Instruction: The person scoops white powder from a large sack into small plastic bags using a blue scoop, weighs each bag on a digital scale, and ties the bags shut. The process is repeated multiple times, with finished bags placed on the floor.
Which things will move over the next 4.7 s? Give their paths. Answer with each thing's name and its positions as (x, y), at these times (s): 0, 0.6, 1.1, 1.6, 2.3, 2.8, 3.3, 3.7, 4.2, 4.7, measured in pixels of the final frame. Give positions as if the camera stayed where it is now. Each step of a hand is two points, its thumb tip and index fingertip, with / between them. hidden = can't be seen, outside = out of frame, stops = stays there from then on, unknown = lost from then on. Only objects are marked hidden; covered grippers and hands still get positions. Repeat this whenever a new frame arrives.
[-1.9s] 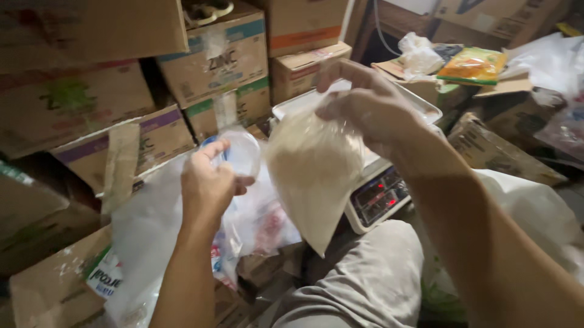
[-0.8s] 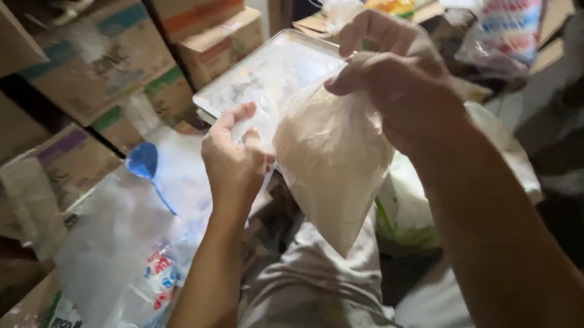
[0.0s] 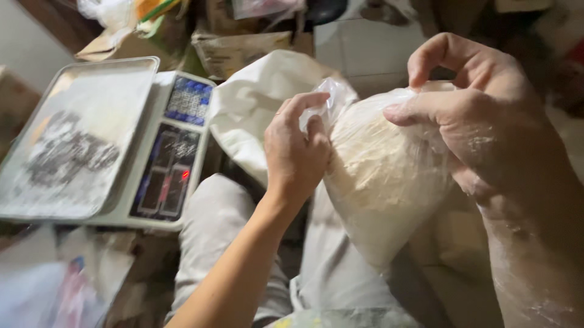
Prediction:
filled plastic bag of powder: (387, 178) (481, 241) (492, 268) outside hidden hidden hidden hidden hidden hidden
small open clear plastic bag: (332, 102) (409, 158) (445, 199) (509, 171) (498, 125) (396, 99) (271, 84) (204, 88) (210, 95) (227, 101)
left hand: (312, 120)/(321, 98) (491, 171)/(488, 152) (518, 218)/(514, 207) outside (537, 140)/(544, 133) (385, 108)/(399, 80) (255, 91)/(257, 64) (197, 100)/(182, 77) (207, 109)/(193, 89) (218, 112)/(209, 97)
right hand: (395, 107)/(415, 81) (527, 198)/(548, 198) (550, 249)/(542, 240) outside (521, 149)/(531, 140) (408, 119)/(401, 90) (301, 81)/(298, 79) (289, 161)/(292, 150) (295, 154)/(300, 155) (311, 169)/(312, 174)

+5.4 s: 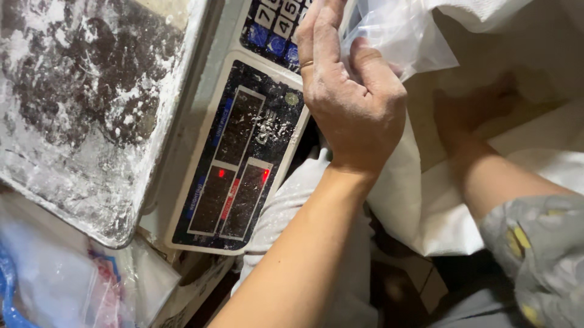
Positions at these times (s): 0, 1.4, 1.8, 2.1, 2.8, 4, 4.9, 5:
small open clear plastic bag: (401, 38) (399, 35) (379, 29) (372, 51) (338, 77) (407, 80) (420, 121) (422, 95)
clear plastic scoop: hidden (417, 115) (416, 98) (433, 85) (446, 85) (427, 122) (511, 66) (537, 54)
left hand: (355, 45)/outside (354, 42)/outside (342, 61)/outside (327, 92)/(310, 14) (310, 112)/(286, 32) (373, 103)/(381, 56) (358, 170)/(388, 54) (372, 131)/(402, 31)
right hand: (459, 80)/(453, 81) (424, 130)/(420, 117) (438, 97)/(427, 87) (459, 96)/(450, 83) (492, 78)/(485, 68) (445, 111)/(438, 106) outside/(565, 61) outside

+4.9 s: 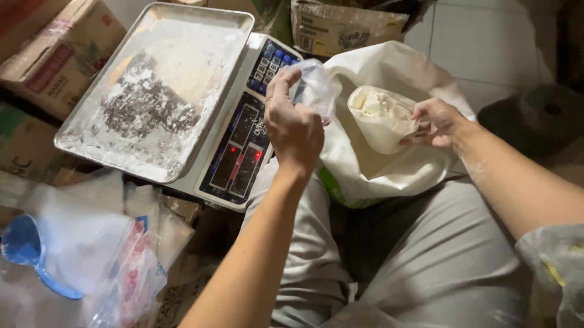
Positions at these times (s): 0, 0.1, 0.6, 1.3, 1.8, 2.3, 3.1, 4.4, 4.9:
small open clear plastic bag: (313, 88) (317, 90) (344, 111) (360, 107) (367, 110) (366, 113) (362, 109) stops
clear plastic scoop: (383, 118) (387, 109) (408, 56) (411, 43) (407, 39) (404, 39) (401, 30) (386, 37) (388, 28)
left hand: (296, 106)/(300, 71) (302, 100)/(307, 72) (360, 77)/(363, 74) (372, 81)/(375, 59) (368, 87)/(372, 64) (369, 87)/(365, 61) (361, 84)/(377, 58) (355, 80)/(367, 48) (352, 78)/(361, 46)
right hand: (414, 116)/(407, 116) (421, 105)/(415, 105) (443, 34)/(442, 28) (394, 44)/outside (386, 55)/outside (387, 51)/outside (379, 50)/outside (371, 36)/outside (370, 34)/outside

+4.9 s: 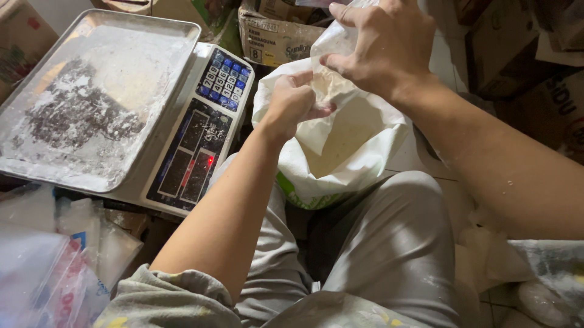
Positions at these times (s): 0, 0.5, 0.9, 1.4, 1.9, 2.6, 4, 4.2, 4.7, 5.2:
small open clear plastic bag: (317, 126) (316, 133) (315, 141) (311, 134) (279, 115) (35, 69) outside outside stops
clear plastic scoop: (338, 56) (343, 61) (354, 85) (365, 112) hidden hidden hidden hidden hidden hidden
left hand: (310, 99)/(317, 72) (308, 104)/(313, 77) (299, 121)/(305, 87) (287, 118)/(293, 82) (265, 73)/(275, 26) outside outside outside outside outside
right hand: (323, 61)/(336, 9) (330, 64)/(344, 14) (363, 73)/(384, 41) (363, 106)/(390, 85) (315, 103)/(297, 117) (124, 45)/(116, 69) (53, 150)/(57, 150) (3, 214)/(14, 208) outside outside

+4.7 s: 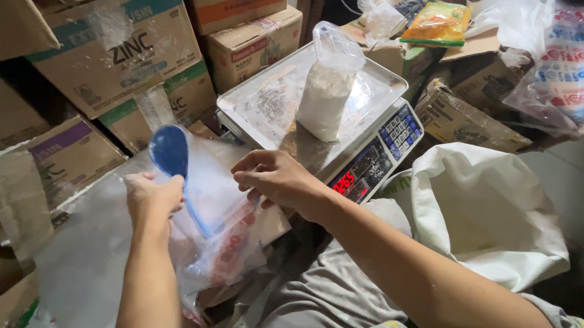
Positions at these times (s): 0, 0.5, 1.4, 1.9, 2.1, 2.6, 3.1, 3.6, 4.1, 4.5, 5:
small open clear plastic bag: (327, 91) (327, 91) (338, 75) (338, 79) (336, 87) (324, 88) stops
blue plastic scoop: (171, 157) (245, 57) (355, 56) (359, 60) (364, 61) (378, 59) (371, 52) (368, 56) (418, 79) (492, 163) (513, 201)
left hand: (178, 180)/(150, 175) (274, 97)/(252, 91) (339, 88)/(308, 51) (340, 83)/(308, 44) (340, 87)/(302, 50) (316, 104)/(291, 74) (316, 103)/(294, 79) (314, 106)/(291, 85) (358, 144)/(347, 129) (441, 187)/(430, 168) (467, 220)/(458, 199)
right hand: (238, 178)/(237, 177) (303, 121)/(291, 101) (379, 71)/(382, 79) (395, 71)/(389, 78) (408, 68)/(401, 77) (428, 71)/(417, 84) (419, 63)/(419, 65) (407, 65)/(409, 67) (465, 101)/(454, 112) (525, 191)/(514, 201) (517, 254)/(515, 235)

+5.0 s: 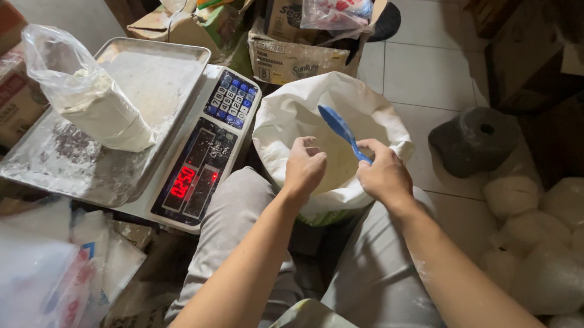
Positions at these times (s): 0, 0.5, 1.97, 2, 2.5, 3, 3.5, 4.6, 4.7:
small open clear plastic bag: (96, 102) (96, 102) (96, 102) (96, 102) (96, 102) (96, 102) (117, 87) (90, 124) (92, 128)
blue plastic scoop: (336, 123) (328, 126) outside outside outside stops
left hand: (321, 155)/(311, 139) (333, 149)/(331, 152) (42, 271)/(26, 288) (41, 274)/(21, 294) (12, 268)/outside (28, 83)/outside (87, 53)/(90, 67) outside outside
right hand: (364, 165)/(359, 147) (341, 162)/(331, 158) (79, 297)/(79, 283) (82, 296)/(81, 282) (50, 256)/(40, 246) (74, 47)/(65, 23) (95, 50)/(107, 47) (73, 99)/(79, 45) (64, 121)/(65, 72)

